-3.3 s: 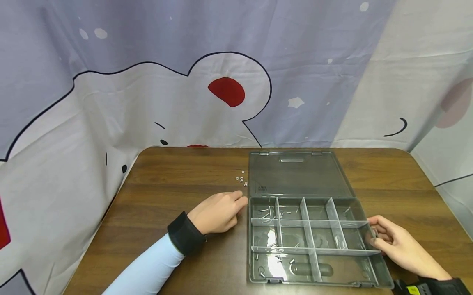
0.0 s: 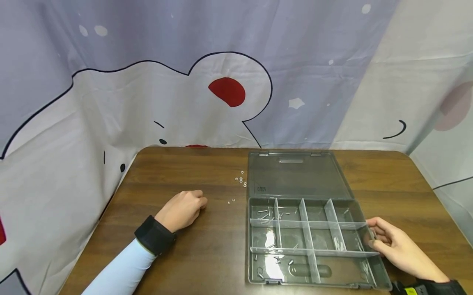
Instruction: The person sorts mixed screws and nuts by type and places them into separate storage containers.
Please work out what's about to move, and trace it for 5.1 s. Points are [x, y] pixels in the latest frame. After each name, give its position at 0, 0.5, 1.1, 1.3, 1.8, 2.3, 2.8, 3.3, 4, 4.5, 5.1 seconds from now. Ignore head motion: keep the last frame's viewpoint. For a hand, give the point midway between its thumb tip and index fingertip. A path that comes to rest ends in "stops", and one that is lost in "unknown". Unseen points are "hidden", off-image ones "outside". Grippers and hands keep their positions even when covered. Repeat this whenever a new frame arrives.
left hand: [200, 205] [223, 194] [289, 195] [309, 200] [338, 216] [313, 214] [255, 197] [228, 201] [227, 203] [261, 196] [310, 204]

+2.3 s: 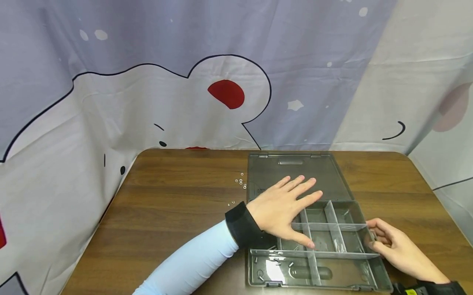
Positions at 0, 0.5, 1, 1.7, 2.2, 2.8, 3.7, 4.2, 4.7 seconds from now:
left hand: [313, 216] [255, 199] [228, 203] [227, 205] [261, 198] [310, 206] [312, 216] [261, 206] [235, 200]

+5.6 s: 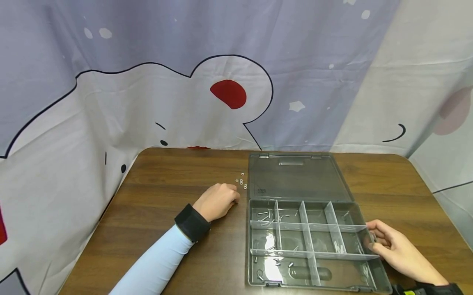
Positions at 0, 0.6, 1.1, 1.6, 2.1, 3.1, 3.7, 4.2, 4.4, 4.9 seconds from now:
left hand: [233, 200] [232, 197] [239, 200] [280, 205] [314, 207] [289, 205] [237, 201] [232, 207] [232, 206] [228, 207]

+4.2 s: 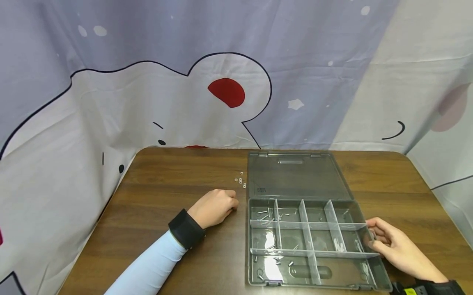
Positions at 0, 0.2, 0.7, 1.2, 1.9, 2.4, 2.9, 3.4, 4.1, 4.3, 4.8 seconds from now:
silver hex nut: [236, 179] [236, 179] [236, 179] [236, 179] [236, 179] [236, 179] [236, 179] [236, 179] [236, 179] [236, 181] [255, 191]
left hand: [231, 206] [231, 206] [227, 207] [248, 200] [312, 208] [324, 215] [304, 205] [256, 182] [237, 179] [236, 180] [230, 183]

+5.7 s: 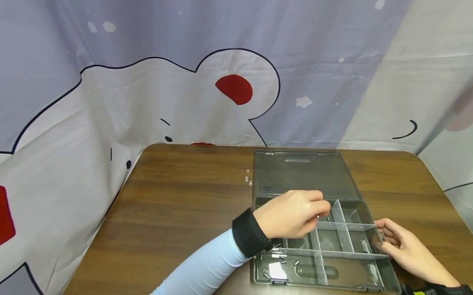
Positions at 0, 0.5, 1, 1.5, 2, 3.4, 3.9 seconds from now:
silver hex nut: [317, 216] hidden hidden hidden [319, 232] stops
left hand: [311, 213] [325, 224] [325, 225] [347, 246] [311, 194] [237, 174] [250, 172]

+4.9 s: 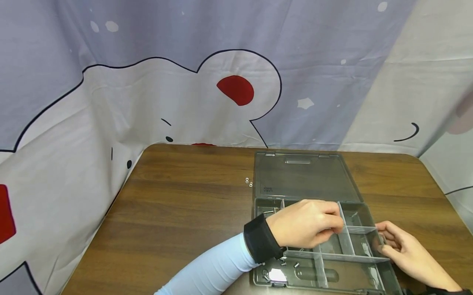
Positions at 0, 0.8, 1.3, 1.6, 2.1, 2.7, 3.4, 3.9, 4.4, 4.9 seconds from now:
silver hex nut: [247, 179] [247, 179] [247, 179] [247, 179] [247, 179] [244, 180] [276, 191] [306, 202] [333, 233] [328, 241]
left hand: [328, 228] [338, 237] [299, 192] [263, 172] [245, 177] [239, 180] [247, 176] [298, 199] [326, 226] [343, 241]

